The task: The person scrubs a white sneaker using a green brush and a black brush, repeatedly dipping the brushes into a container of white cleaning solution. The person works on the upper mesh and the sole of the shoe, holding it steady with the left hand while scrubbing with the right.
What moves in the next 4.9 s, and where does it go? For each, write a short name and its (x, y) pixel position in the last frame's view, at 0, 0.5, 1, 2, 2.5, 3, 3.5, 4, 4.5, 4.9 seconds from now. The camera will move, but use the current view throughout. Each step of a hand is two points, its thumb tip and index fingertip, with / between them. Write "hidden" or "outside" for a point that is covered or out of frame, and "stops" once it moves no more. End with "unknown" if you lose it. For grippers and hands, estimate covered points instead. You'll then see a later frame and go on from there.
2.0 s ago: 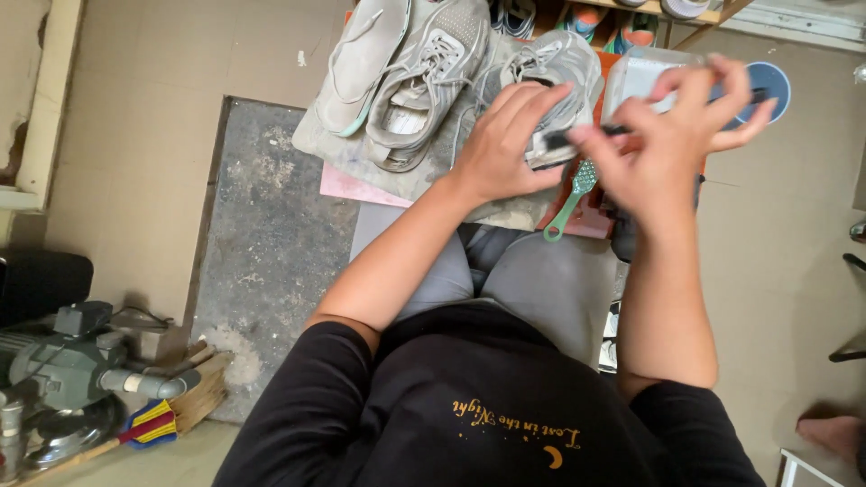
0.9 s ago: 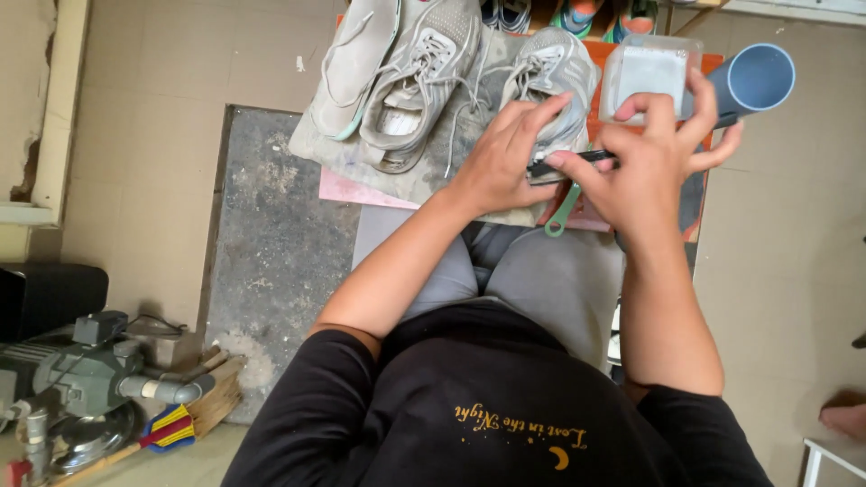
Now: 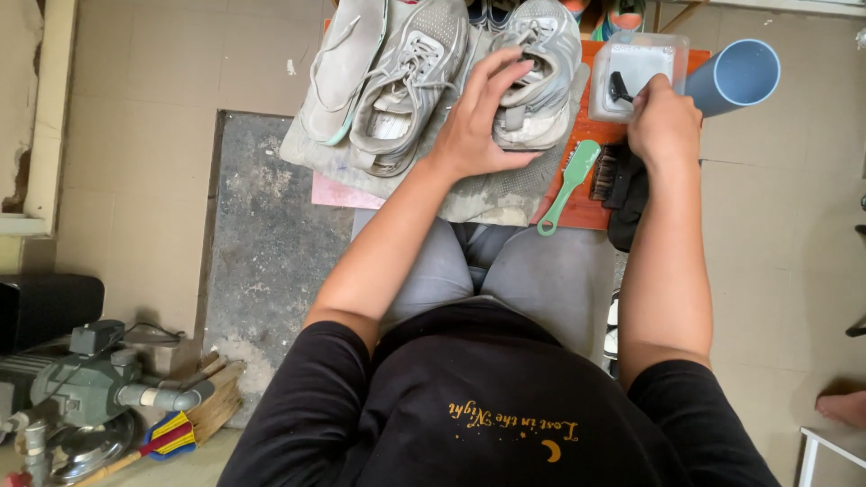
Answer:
long-handled black brush: (649, 108) (665, 94) (620, 126) (634, 149) (637, 144) (639, 113) (623, 128) (620, 139) (622, 141) (626, 115)
left hand: (544, 151)/(529, 68) (547, 141)/(536, 73) (559, 147)/(567, 72) (552, 156)/(558, 110) (548, 162)/(552, 115) (537, 163)/(542, 123) (534, 164)/(541, 130) (531, 162)/(540, 130) (534, 162)/(540, 129) (518, 162)/(530, 132)
right hand: (648, 95)/(650, 101) (661, 91)/(649, 86) (557, 123)/(581, 135) (591, 135)/(616, 163) (590, 131)/(626, 158) (566, 127)/(627, 130) (546, 140)/(592, 131) (540, 149)/(586, 144) (548, 143)/(599, 148) (554, 121)/(603, 125)

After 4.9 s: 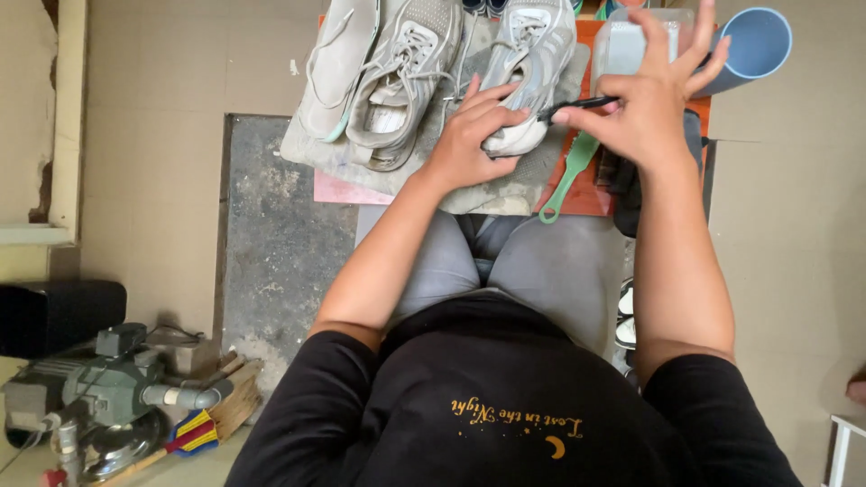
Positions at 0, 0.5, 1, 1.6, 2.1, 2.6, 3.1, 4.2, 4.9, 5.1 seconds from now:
white-grey sneaker: (530, 68) (520, 69) (517, 67) stops
long-handled black brush: (622, 96) (586, 99) (550, 121) (558, 122) (584, 86) (568, 91) (555, 109) (591, 83) (588, 96) (599, 88)
left hand: (516, 150)/(525, 119) (492, 161)/(498, 117) (488, 164)/(489, 98) (489, 164)/(489, 100) (488, 164)/(492, 101) (486, 165)/(491, 102) (490, 164)/(489, 95) (490, 163)/(489, 97) (482, 162)/(480, 94) (486, 160)/(481, 93)
right hand: (548, 107)/(600, 108) (525, 120)/(574, 113) (492, 158)/(532, 138) (494, 159)/(539, 137) (518, 120)/(582, 112) (508, 141)/(551, 112) (495, 167)/(537, 124) (522, 115)/(576, 103) (512, 132)/(565, 104) (525, 113)/(594, 108)

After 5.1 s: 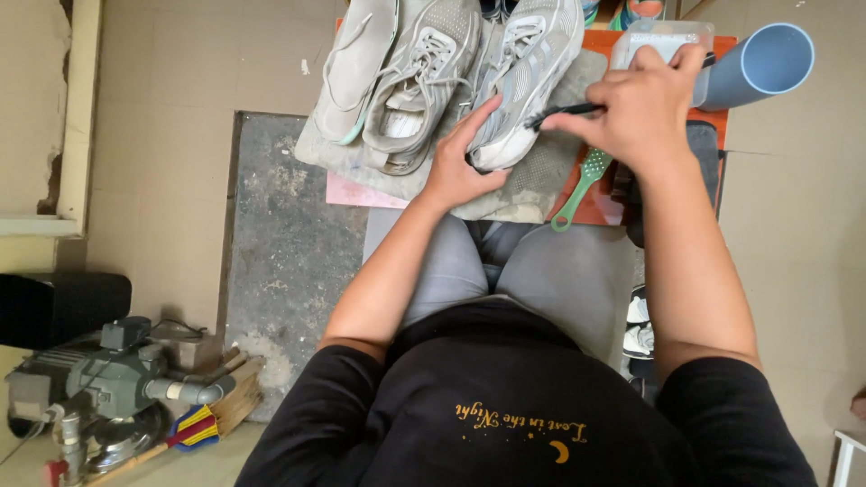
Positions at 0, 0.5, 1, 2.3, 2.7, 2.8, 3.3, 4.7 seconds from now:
long-handled black brush: (617, 99) (578, 118) (587, 89) (567, 118) (583, 103) (604, 90) (591, 98) (582, 116)
right hand: (541, 122)/(611, 119) (513, 161)/(549, 132) (524, 135)/(585, 114) (509, 163)/(559, 139) (527, 146)/(573, 121) (541, 129)/(589, 107) (530, 137)/(576, 116) (525, 152)/(571, 136)

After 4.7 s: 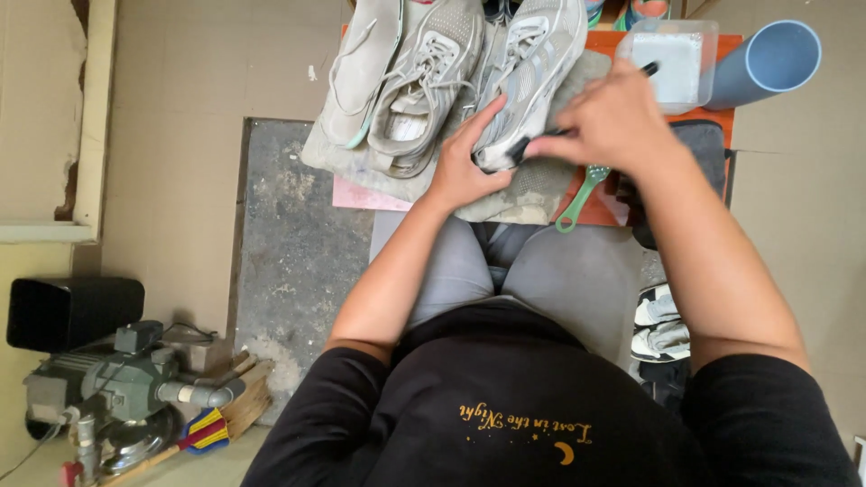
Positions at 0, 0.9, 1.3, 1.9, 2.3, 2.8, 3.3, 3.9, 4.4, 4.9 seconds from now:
white-grey sneaker: (532, 74) (506, 79) (502, 82) (498, 80) (500, 80) (500, 82) (498, 82) (496, 81) stops
long-handled black brush: (583, 118) (561, 116) (587, 103) (550, 140) (575, 100) (552, 124) (546, 134) (545, 135) (561, 127) (550, 148)
left hand: (505, 169)/(503, 99) (491, 174)/(467, 112) (495, 172)/(463, 109) (488, 169)/(458, 102) (485, 170)/(464, 108) (486, 176)/(463, 109) (496, 171)/(463, 110) (490, 174)/(462, 110) (494, 166)/(464, 105) (491, 166)/(454, 109)
right hand: (527, 155)/(573, 138) (506, 128)/(554, 133) (530, 102)/(574, 119) (502, 157)/(550, 155) (515, 131)/(566, 106) (493, 170)/(538, 134) (486, 172)/(538, 145) (483, 171)/(533, 147) (499, 144)/(550, 141) (494, 156)/(541, 156)

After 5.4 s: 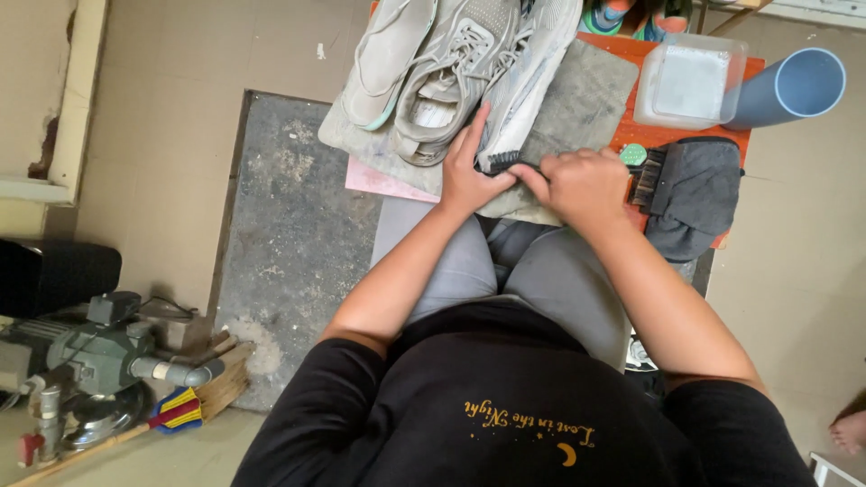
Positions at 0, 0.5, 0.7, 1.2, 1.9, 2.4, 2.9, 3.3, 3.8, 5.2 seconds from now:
long-handled black brush: (562, 172) (592, 142) (599, 137) (570, 166) (612, 108) (585, 120) (611, 91) (604, 84) (572, 61) (575, 28)
right hand: (519, 171)/(554, 178) (543, 142)/(578, 154) (547, 140)/(585, 149) (527, 166)/(565, 168) (563, 106)/(604, 122) (542, 127)/(581, 137) (563, 84)/(596, 106) (539, 97)/(585, 91) (521, 102)/(561, 85) (520, 72)/(553, 52)

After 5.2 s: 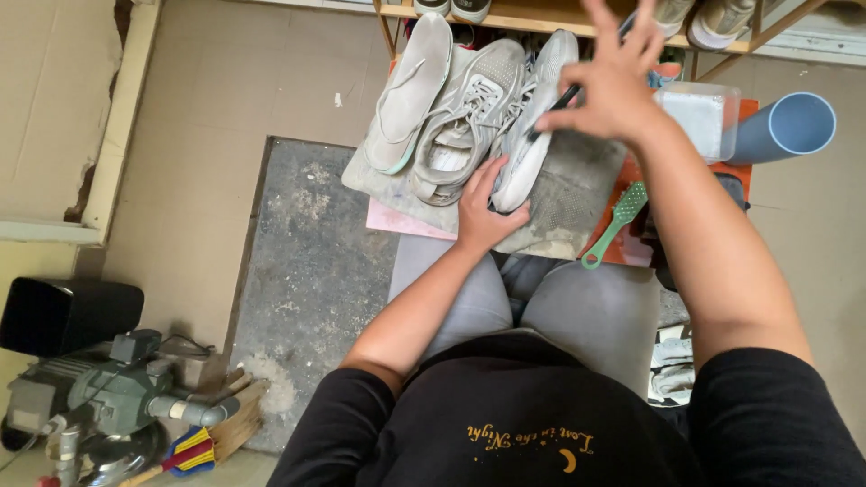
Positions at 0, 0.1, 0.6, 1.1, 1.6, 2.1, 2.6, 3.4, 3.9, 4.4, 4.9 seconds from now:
white-grey sneaker: (533, 119) (531, 118) (536, 119) (540, 118) (548, 121) (567, 132) (577, 142) stops
long-handled black brush: (580, 82) (561, 105) (618, 68) (634, 78) (655, 109) (619, 219) (618, 211) (610, 217) (599, 222) (562, 234) (595, 218)
left hand: (523, 203)/(508, 160) (523, 202)/(507, 158) (525, 201)/(510, 160) (526, 203)/(512, 160) (540, 208)/(512, 163) (525, 177)/(529, 175) (562, 180)/(549, 190) (545, 182)/(541, 148) (531, 175)/(532, 145) (524, 174)/(524, 145) (524, 175)/(525, 146)
right hand: (532, 122)/(560, 103) (521, 148)/(557, 130) (561, 87)/(595, 80) (569, 88)/(602, 86) (612, 95)/(638, 119) (599, 211)/(614, 222) (579, 204)/(605, 216) (573, 207)/(604, 226) (588, 203)/(598, 219) (549, 220)/(555, 236) (589, 199)/(593, 225)

